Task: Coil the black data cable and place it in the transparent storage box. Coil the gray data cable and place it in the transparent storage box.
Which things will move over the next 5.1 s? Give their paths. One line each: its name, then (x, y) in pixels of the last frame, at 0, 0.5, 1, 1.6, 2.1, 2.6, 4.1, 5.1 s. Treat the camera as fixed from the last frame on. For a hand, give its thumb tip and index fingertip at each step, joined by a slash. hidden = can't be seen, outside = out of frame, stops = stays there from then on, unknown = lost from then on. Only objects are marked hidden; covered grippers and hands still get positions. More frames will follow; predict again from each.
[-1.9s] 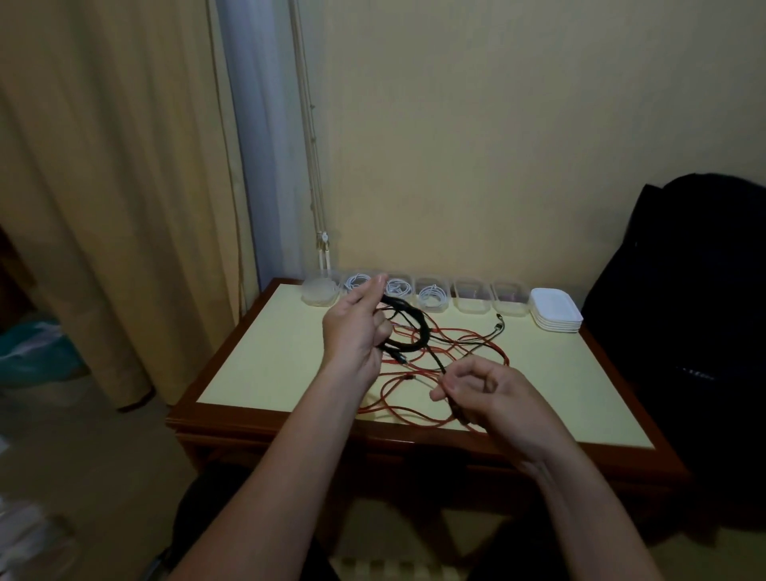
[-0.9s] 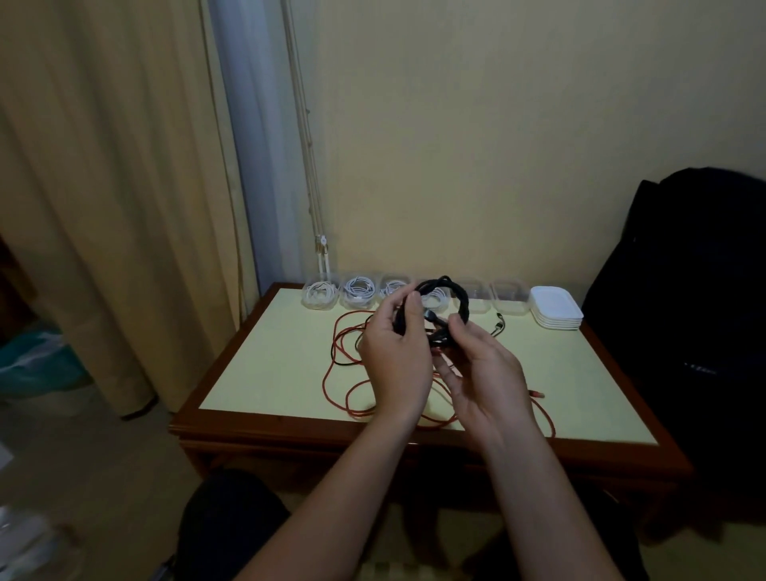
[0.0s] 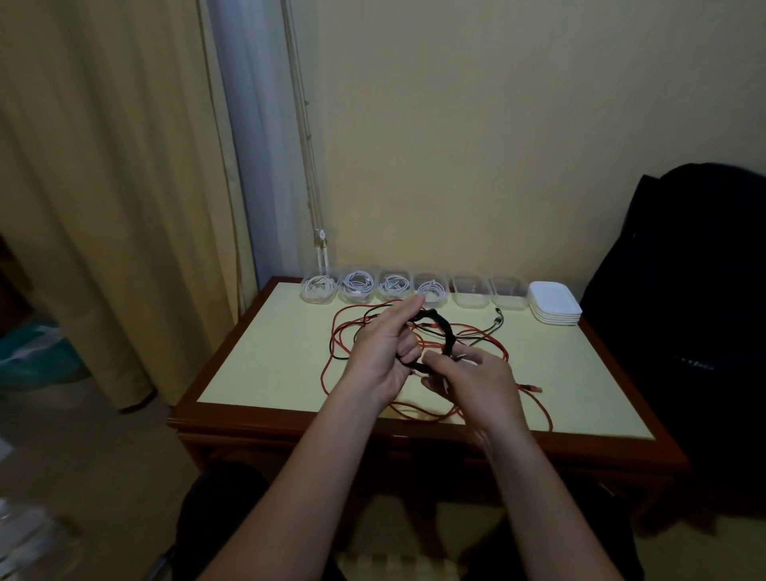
black braided data cable: (429, 340) (426, 340) (442, 336) (439, 336) (452, 329) (435, 285) stops
gray metallic data cable: (492, 328) (492, 328) (492, 328) (492, 328) (492, 328) (492, 328) (492, 328) (400, 271)
left hand: (424, 303)/(425, 303) (416, 298)/(427, 300) (421, 315)/(433, 321) (423, 338)/(424, 324) (416, 344)/(393, 326) (399, 346)/(388, 326) (398, 345)/(386, 329) (380, 350)/(377, 351)
right hand: (425, 356)/(438, 350) (450, 362)/(434, 346) (468, 346)/(448, 344) (460, 340)/(452, 336) (466, 328)/(467, 329) (442, 276)/(446, 276) (416, 384)/(422, 366) (433, 350)/(437, 349)

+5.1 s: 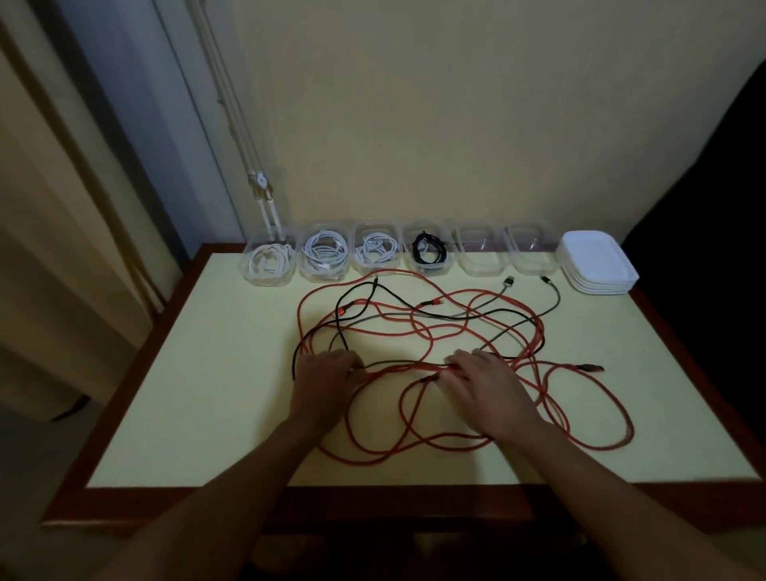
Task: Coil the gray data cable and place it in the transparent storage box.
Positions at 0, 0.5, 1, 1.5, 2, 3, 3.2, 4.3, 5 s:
gray metallic data cable: (407, 363) (426, 228) (474, 150) (540, 93) (551, 192) outside outside outside (264, 417)
left hand: (364, 371)/(361, 370) (407, 232)/(395, 245) (431, 153)/(437, 185) (377, 133)/(388, 186) (504, 205)/(482, 284) (439, 580)/(505, 535) outside outside (15, 543)/(114, 369)
right hand: (445, 372)/(448, 359) (454, 229)/(448, 239) (526, 177)/(514, 165) (670, 98)/(648, 138) (657, 199)/(608, 242) outside outside unknown

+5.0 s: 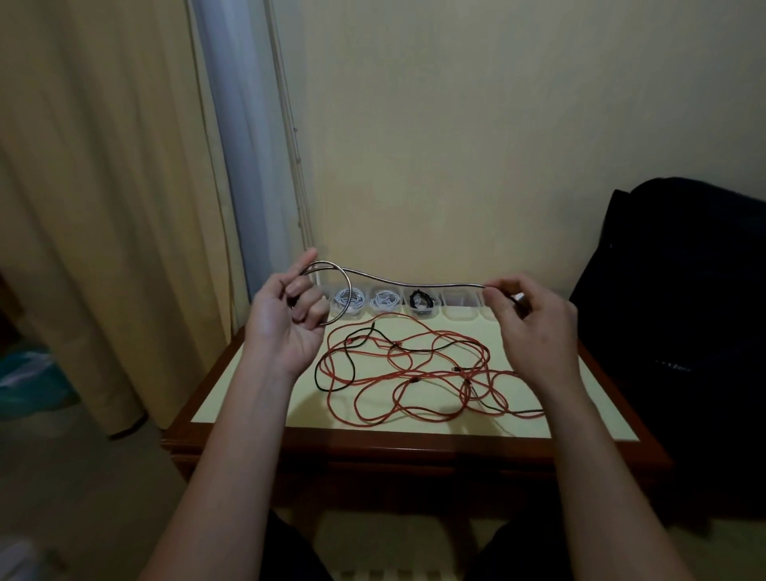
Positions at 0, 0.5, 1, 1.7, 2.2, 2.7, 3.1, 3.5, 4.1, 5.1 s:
gray metallic data cable: (341, 285) (365, 321) (415, 332) (417, 327) (358, 295) (322, 300) (380, 331) (424, 350) (421, 349) (396, 337)
left hand: (303, 276)/(318, 253) (348, 267)/(368, 258) (403, 294)/(426, 299) (401, 275)/(426, 278) (326, 264)/(352, 253) (290, 284)/(302, 264) (359, 288)/(367, 265) (420, 312)/(450, 308) (401, 297)/(437, 298) (373, 297)/(395, 290)
right hand: (488, 289)/(484, 291) (410, 318)/(409, 334) (419, 284)/(432, 294) (423, 268)/(403, 306) (429, 294)/(433, 308) (469, 326)/(470, 340) (442, 329)/(443, 352) (443, 303)/(448, 318) (441, 299)/(425, 330) (477, 374)/(474, 370)

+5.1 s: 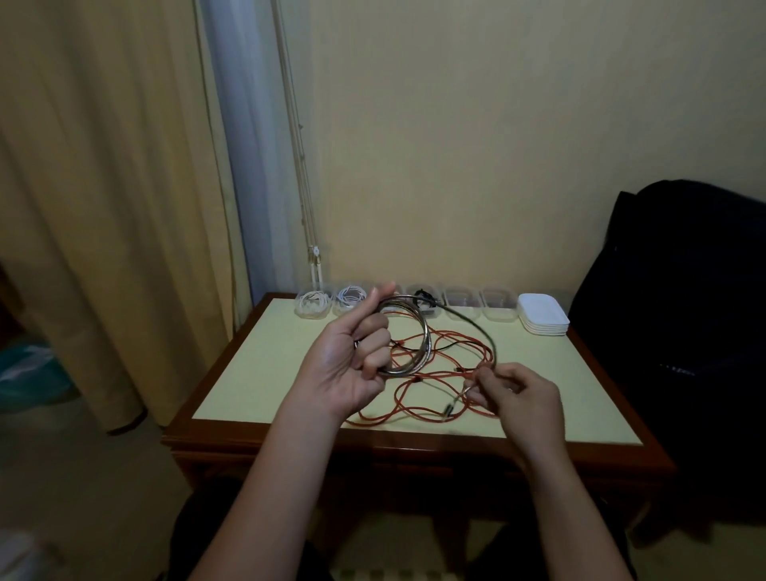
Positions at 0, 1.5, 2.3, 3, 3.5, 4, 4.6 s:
gray metallic data cable: (401, 337) (398, 338) (402, 330) (410, 334) (434, 364) (378, 340) (391, 339)
left hand: (379, 296)/(401, 289) (385, 297)/(399, 289) (376, 292)/(393, 284) (385, 300)/(397, 298) (411, 340)/(439, 335) (355, 298)/(371, 299) (364, 298)/(378, 295)
right hand: (482, 375)/(479, 371) (515, 356)/(508, 358) (471, 373)/(466, 370) (433, 349)/(412, 345) (431, 381)/(446, 366) (464, 370)/(458, 380) (467, 387)/(463, 381)

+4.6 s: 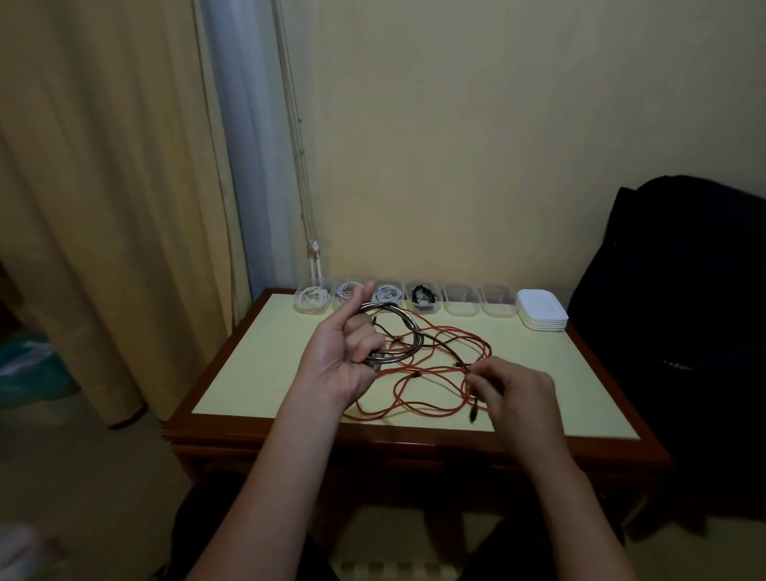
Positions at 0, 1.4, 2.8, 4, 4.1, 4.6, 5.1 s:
gray metallic data cable: (391, 333) (412, 359) (378, 326) (405, 326) (418, 336) (419, 360) (427, 351)
left hand: (364, 292)/(378, 289) (390, 326)/(399, 328) (351, 283)/(361, 284) (369, 299)/(389, 298) (387, 311)/(404, 312) (406, 319)/(424, 326) (406, 308)/(423, 314)
right hand: (467, 381)/(463, 375) (409, 368)/(404, 365) (454, 379)/(447, 370) (419, 334)/(401, 328) (416, 330)/(401, 332) (423, 385)/(418, 373) (413, 355)/(415, 347)

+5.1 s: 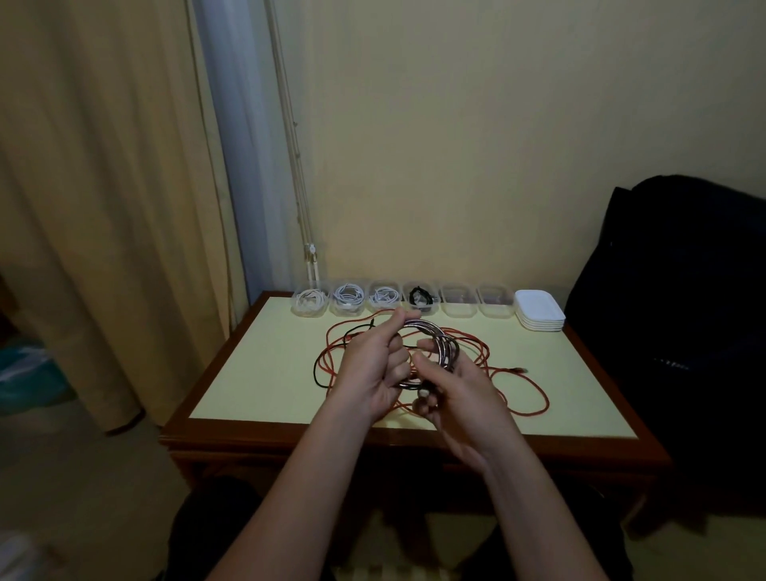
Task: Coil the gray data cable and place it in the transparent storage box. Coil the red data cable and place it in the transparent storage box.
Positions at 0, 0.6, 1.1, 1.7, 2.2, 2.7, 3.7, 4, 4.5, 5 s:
gray metallic data cable: (424, 353) (395, 345) (410, 340) (447, 337) (447, 358) (444, 358) (462, 290) (455, 302) (450, 303) (443, 292)
left hand: (402, 311)/(420, 316) (376, 302)/(391, 307) (382, 297)/(394, 299) (425, 312)/(428, 302) (430, 346)/(442, 347) (418, 356)/(417, 369) (396, 351)/(386, 337) (395, 354)/(382, 339) stops
right hand: (409, 357)/(411, 349) (412, 380)/(413, 371) (435, 383)/(432, 378) (467, 349)/(462, 340) (460, 371)/(452, 357) (459, 364)/(453, 361) (472, 284)/(469, 282) (464, 296)/(461, 294) (453, 298)/(451, 301) (435, 340)/(433, 338)

